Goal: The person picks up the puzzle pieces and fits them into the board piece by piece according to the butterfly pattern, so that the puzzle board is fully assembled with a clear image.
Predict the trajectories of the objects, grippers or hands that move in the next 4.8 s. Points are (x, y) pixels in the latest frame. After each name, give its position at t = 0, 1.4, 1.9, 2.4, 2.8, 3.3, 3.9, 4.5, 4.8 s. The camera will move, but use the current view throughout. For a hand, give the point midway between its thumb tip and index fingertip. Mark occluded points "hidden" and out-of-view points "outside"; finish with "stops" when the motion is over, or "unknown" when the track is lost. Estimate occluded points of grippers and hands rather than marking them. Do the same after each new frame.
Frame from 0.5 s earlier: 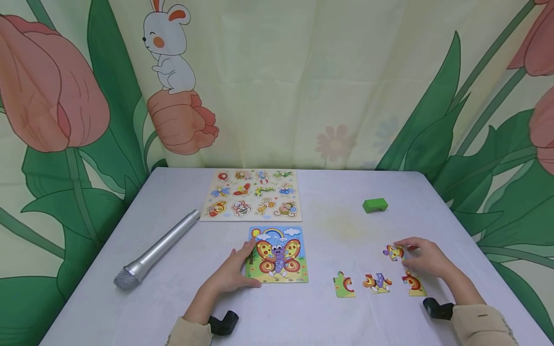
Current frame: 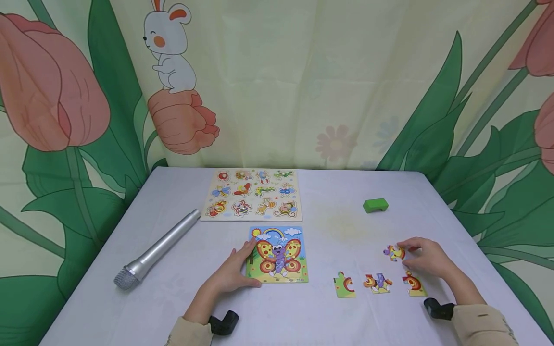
yellow upper wing puzzle piece: (396, 252) (349, 243) (325, 246) (300, 247) (294, 250) stops
right hand: (404, 257) (359, 249) (334, 251) (310, 252) (302, 254) (298, 256) stops

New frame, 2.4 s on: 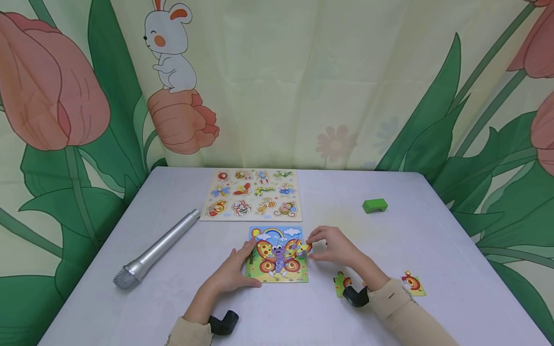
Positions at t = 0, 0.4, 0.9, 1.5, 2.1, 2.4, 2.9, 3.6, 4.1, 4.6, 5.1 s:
right hand: (310, 252) (301, 254) (298, 256) (297, 257) (298, 258) (296, 257) (295, 260) (306, 255) (332, 265) (345, 286) (347, 290)

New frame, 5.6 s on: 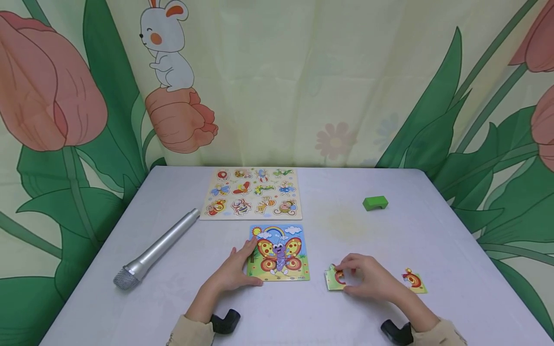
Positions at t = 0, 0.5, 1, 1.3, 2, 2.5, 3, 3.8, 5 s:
green corner puzzle piece: (336, 278) (308, 269) (278, 266) (266, 267) (261, 265) stops
right hand: (342, 282) (315, 275) (285, 272) (273, 272) (264, 272) (264, 272) (264, 272) (282, 263) (362, 268)

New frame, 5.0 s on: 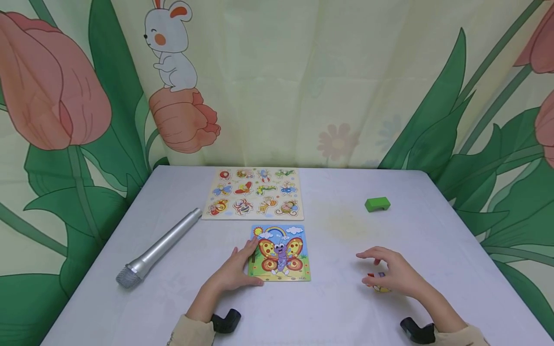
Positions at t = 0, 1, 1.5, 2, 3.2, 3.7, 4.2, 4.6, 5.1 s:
purple butterfly body puzzle piece: (377, 282) (379, 282) (379, 281) (358, 271) (288, 266) (280, 265) stops
right hand: (363, 270) (386, 286) (384, 286) (365, 274) (298, 271) (286, 270) stops

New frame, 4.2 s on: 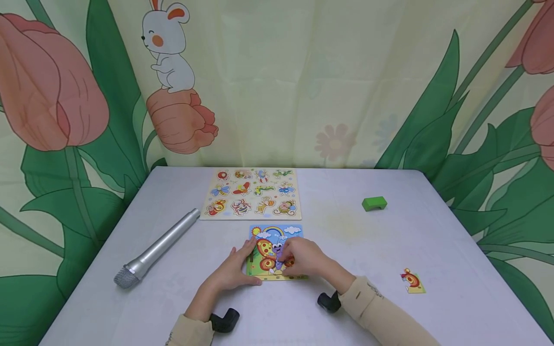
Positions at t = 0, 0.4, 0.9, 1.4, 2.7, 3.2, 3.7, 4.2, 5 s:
red and yellow corner puzzle piece: (413, 281) (413, 281) (413, 281) (413, 281) (413, 281) (413, 281) (415, 283) (408, 279) (369, 264)
right hand: (283, 271) (283, 272) (283, 273) (286, 268) (380, 266) (410, 278) (415, 285) (409, 283) (369, 268)

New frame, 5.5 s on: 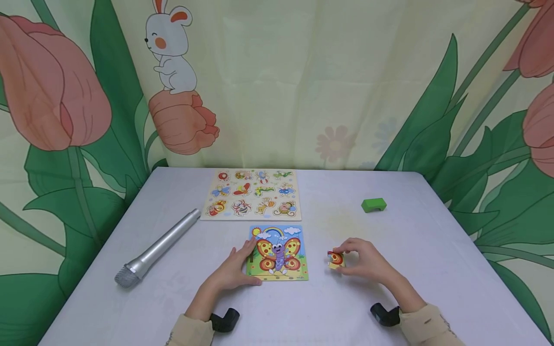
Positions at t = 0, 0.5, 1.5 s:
red and yellow corner puzzle piece: (336, 259) (309, 261) (294, 265)
right hand: (338, 264) (311, 265) (294, 270)

